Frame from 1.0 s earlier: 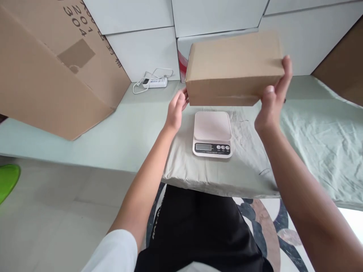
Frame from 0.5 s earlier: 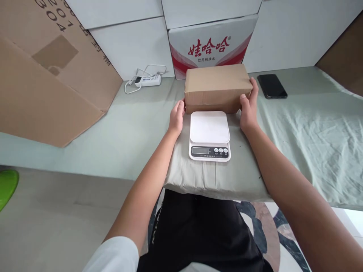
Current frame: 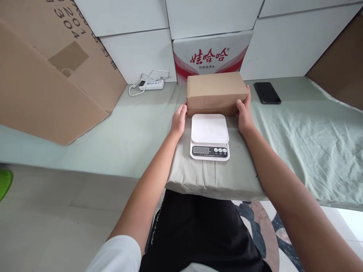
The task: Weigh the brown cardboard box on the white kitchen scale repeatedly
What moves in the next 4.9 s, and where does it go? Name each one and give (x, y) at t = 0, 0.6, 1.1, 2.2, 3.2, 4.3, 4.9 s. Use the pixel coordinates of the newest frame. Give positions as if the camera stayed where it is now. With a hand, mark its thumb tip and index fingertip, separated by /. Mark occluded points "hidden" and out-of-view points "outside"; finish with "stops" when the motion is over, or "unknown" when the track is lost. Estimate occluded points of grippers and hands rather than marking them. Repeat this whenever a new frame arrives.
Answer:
small brown cardboard box: (216, 94) (217, 95) (216, 95) (223, 112) (221, 112) (217, 91) (216, 94)
left hand: (185, 101)/(191, 102) (164, 97)/(173, 96) (181, 100)/(188, 100) (181, 134)/(185, 118) (175, 134)/(176, 117) (186, 100)/(191, 99) (183, 99)/(187, 98)
right hand: (235, 102)/(240, 87) (249, 98)/(250, 86) (239, 103)/(240, 87) (250, 135)/(268, 106) (260, 131)/(274, 107) (237, 97)/(243, 81) unknown

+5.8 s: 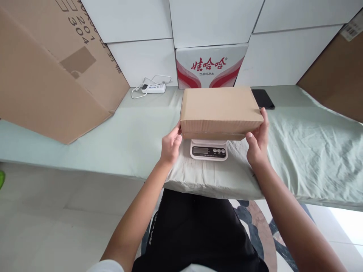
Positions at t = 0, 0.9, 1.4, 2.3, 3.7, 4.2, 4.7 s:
left hand: (181, 133)/(184, 118) (181, 133)/(185, 121) (179, 132)/(184, 120) (179, 132)/(183, 119) (173, 127)/(177, 118) (178, 128)/(181, 118) (179, 129)/(183, 118)
right hand: (246, 134)/(260, 108) (246, 132)/(256, 110) (247, 132)/(256, 109) (252, 131)/(257, 107) (254, 123)/(252, 124) (250, 128)/(246, 130) (248, 131)/(244, 131)

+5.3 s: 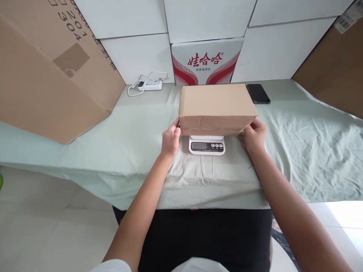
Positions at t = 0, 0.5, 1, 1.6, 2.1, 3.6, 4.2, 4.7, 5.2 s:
small brown cardboard box: (217, 110) (217, 110) (217, 110) (217, 110) (217, 110) (222, 73) (213, 95) stops
left hand: (177, 126)/(182, 115) (176, 125)/(179, 114) (173, 125)/(176, 114) (170, 124)/(173, 113) (165, 123)/(170, 113) (175, 92)/(183, 78) (187, 98)/(190, 95) (179, 96)/(178, 93) (186, 99)/(190, 95)
right hand: (242, 124)/(240, 126) (245, 125)/(242, 126) (244, 126)/(242, 126) (244, 126)/(242, 127) (243, 123)/(242, 126) (247, 96)/(265, 63) (228, 99)/(236, 84) (234, 97)/(244, 86) (226, 103)/(233, 85)

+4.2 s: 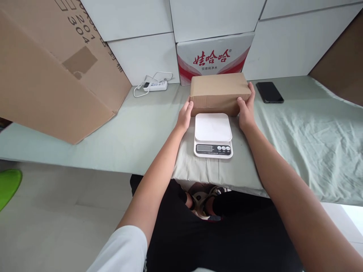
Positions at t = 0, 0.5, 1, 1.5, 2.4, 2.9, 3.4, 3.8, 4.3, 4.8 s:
small brown cardboard box: (220, 94) (220, 94) (218, 94) (224, 104) (224, 109) (224, 109) (225, 74) (217, 93) stops
left hand: (192, 98)/(195, 95) (184, 96)/(183, 93) (191, 99)/(196, 95) (177, 126)/(184, 108) (180, 129)/(187, 113) (180, 129)/(186, 113) (182, 92)/(190, 83) (188, 98)/(193, 95) (187, 98)/(190, 95) (184, 98)/(188, 97)
right hand: (237, 99)/(245, 83) (243, 97)/(254, 84) (234, 103)/(242, 84) (245, 130)/(272, 93) (249, 128)/(263, 102) (255, 127)/(266, 100) unknown

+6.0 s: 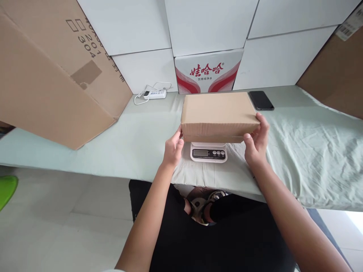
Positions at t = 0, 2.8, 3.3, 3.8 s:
small brown cardboard box: (219, 117) (210, 101) (218, 110) (216, 118)
left hand: (182, 138)/(184, 123) (184, 105)/(190, 104) (177, 133)/(183, 117) (176, 141)/(183, 125)
right hand: (242, 137)/(254, 115) (230, 107)/(236, 92) (241, 138)/(260, 108) (240, 142)/(254, 117)

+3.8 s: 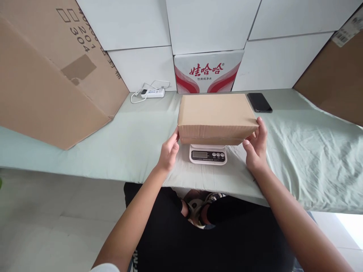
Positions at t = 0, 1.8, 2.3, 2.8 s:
small brown cardboard box: (217, 119) (210, 103) (210, 103) (212, 95)
left hand: (176, 142)/(182, 125) (184, 110)/(189, 107) (184, 112)/(186, 108) (184, 114)/(186, 105)
right hand: (241, 145)/(255, 119) (230, 110)/(235, 98) (234, 108)/(242, 96) (235, 112)/(245, 87)

